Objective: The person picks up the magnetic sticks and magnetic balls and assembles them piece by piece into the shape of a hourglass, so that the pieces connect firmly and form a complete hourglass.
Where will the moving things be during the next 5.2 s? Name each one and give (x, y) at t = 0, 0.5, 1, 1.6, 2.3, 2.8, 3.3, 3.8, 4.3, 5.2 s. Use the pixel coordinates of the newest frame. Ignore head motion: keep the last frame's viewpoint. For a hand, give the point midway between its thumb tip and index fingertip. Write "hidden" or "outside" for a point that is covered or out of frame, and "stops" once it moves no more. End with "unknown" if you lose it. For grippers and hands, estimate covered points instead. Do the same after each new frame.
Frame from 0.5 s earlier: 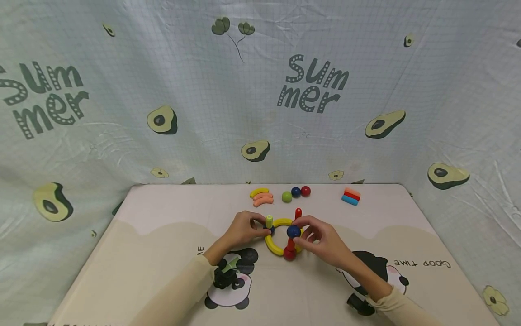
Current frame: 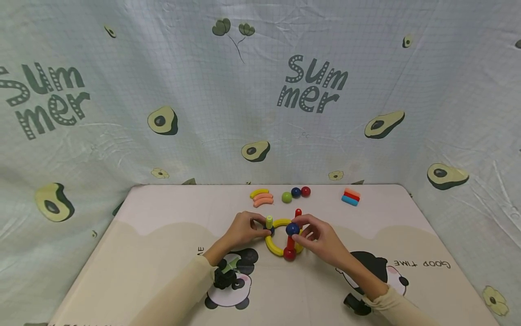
red magnetic stick: (291, 243) (291, 243) (291, 243) (290, 241) (289, 240) (289, 239) (289, 241) (288, 242) (288, 242) (300, 233)
lime green magnetic stick: (269, 222) (269, 222) (270, 221) (277, 223) (278, 224) (277, 226) (277, 228) (277, 228) (277, 229) (284, 240)
red magnetic stick: (299, 214) (299, 214) (299, 214) (299, 214) (299, 214) (299, 214) (299, 214) (299, 214) (295, 214) (280, 221)
left hand: (267, 229) (264, 220) (267, 221) (274, 223) (276, 224) (277, 226) (277, 227) (277, 228) (274, 229) (281, 242)

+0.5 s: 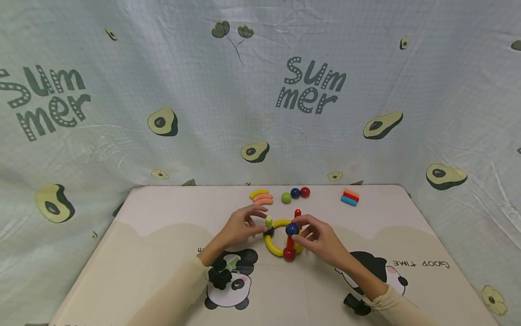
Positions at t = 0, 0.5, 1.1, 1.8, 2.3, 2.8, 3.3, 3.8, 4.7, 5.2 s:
red magnetic stick: (290, 243) (290, 243) (289, 242) (288, 240) (288, 239) (288, 242) (287, 242) (288, 242) (300, 233) (300, 234)
lime green magnetic stick: (269, 222) (270, 222) (276, 224) (277, 225) (277, 227) (277, 228) (277, 228) (276, 229) (284, 241) (283, 243)
red magnetic stick: (298, 214) (298, 214) (298, 214) (298, 214) (298, 214) (298, 214) (298, 214) (295, 215) (279, 221) (279, 222)
left hand: (264, 220) (266, 221) (273, 223) (276, 225) (276, 226) (276, 228) (276, 228) (273, 229) (280, 242) (269, 220)

